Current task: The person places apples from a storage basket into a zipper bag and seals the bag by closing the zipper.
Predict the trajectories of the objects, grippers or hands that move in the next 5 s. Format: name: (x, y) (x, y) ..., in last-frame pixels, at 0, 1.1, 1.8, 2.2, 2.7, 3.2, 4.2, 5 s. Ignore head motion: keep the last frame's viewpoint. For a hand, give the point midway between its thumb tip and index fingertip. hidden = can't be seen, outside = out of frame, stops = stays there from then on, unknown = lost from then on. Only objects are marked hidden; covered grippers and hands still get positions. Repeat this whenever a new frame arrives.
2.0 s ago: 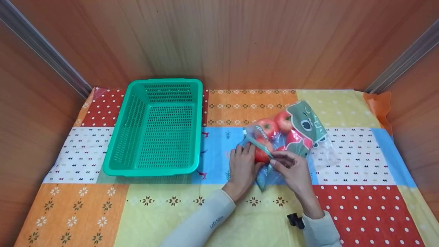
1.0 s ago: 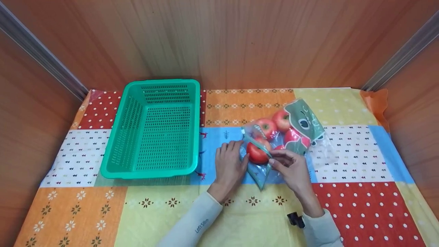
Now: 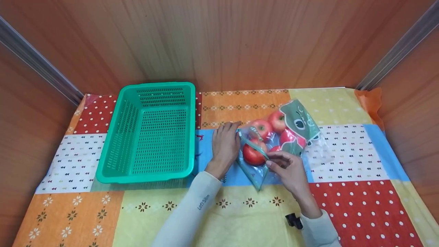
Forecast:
right hand: (264, 159) (264, 160) (265, 160) (266, 160) (266, 160) (264, 166) (259, 188) (258, 185)

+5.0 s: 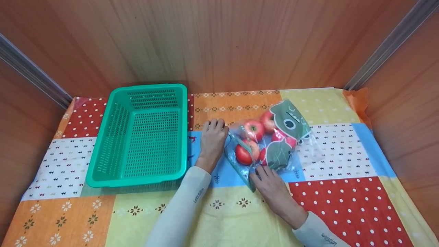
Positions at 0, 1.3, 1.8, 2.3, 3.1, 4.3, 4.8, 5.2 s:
clear zipper bag with green print: (271, 143) (272, 143) (273, 143) (273, 142) (277, 139) stops
red apple: (247, 152) (256, 154) (261, 152) (264, 150) (271, 143) (272, 139) (271, 140) (268, 141)
left hand: (223, 128) (222, 126) (221, 125) (223, 124) (226, 120) (226, 115) stops
right hand: (251, 185) (269, 171) (279, 170) (290, 163) (306, 153) (328, 141) (334, 133) (333, 133)

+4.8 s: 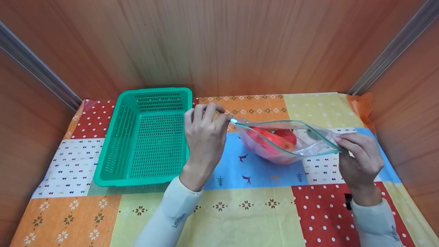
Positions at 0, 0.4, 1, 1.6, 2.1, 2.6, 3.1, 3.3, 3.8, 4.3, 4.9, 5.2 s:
clear zipper bag with green print: (281, 141) (280, 140) (281, 140) (275, 144) (271, 142) (271, 141) (273, 139) (274, 139) (273, 139) (273, 142) stops
red apple: (273, 143) (270, 144) (268, 146) (264, 147) (260, 148) (259, 149) (262, 153) stops
left hand: (228, 117) (227, 116) (225, 117) (218, 118) (214, 119) (217, 124) (222, 126) stops
right hand: (335, 137) (334, 137) (332, 139) (343, 125) (342, 122) (340, 117) (338, 118) (338, 118) (338, 117) (333, 118) (337, 119) (299, 129)

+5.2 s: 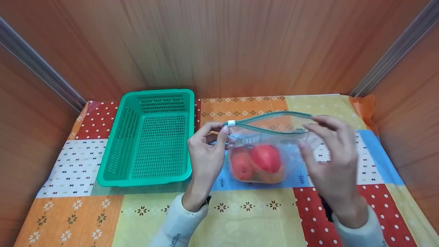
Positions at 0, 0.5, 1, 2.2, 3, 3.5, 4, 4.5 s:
clear zipper bag with green print: (272, 145) (282, 142) (286, 142) (265, 148) stops
left hand: (225, 127) (226, 127) (226, 127) (220, 127) (218, 127) (216, 126) stops
right hand: (299, 130) (234, 126) (224, 124) (254, 121) (265, 120) (273, 119) (287, 119) (299, 117)

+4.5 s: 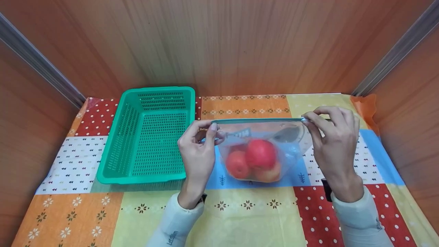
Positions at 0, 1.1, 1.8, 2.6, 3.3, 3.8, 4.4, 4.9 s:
clear zipper bag with green print: (264, 147) (262, 148) (262, 150) (259, 159) (259, 169) (258, 172) (254, 183) (250, 192)
red apple: (261, 154) (261, 154) (259, 157) (258, 166) (257, 179) (255, 184) (249, 204) (244, 212)
left hand: (215, 125) (210, 127) (209, 129) (208, 139) (211, 151) (210, 155) (220, 168) (219, 161)
right hand: (301, 116) (320, 117) (322, 118) (319, 134) (312, 150) (308, 159) (297, 186) (286, 175)

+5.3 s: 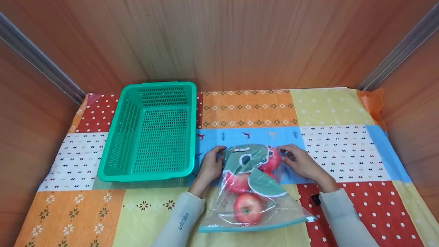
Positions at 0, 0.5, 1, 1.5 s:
clear zipper bag with green print: (253, 189) (255, 188) (257, 177) (256, 163)
red apple: (248, 209) (249, 207) (252, 185) (253, 170)
left hand: (222, 152) (222, 148) (221, 130) (221, 119)
right hand: (277, 155) (278, 153) (284, 132) (282, 118)

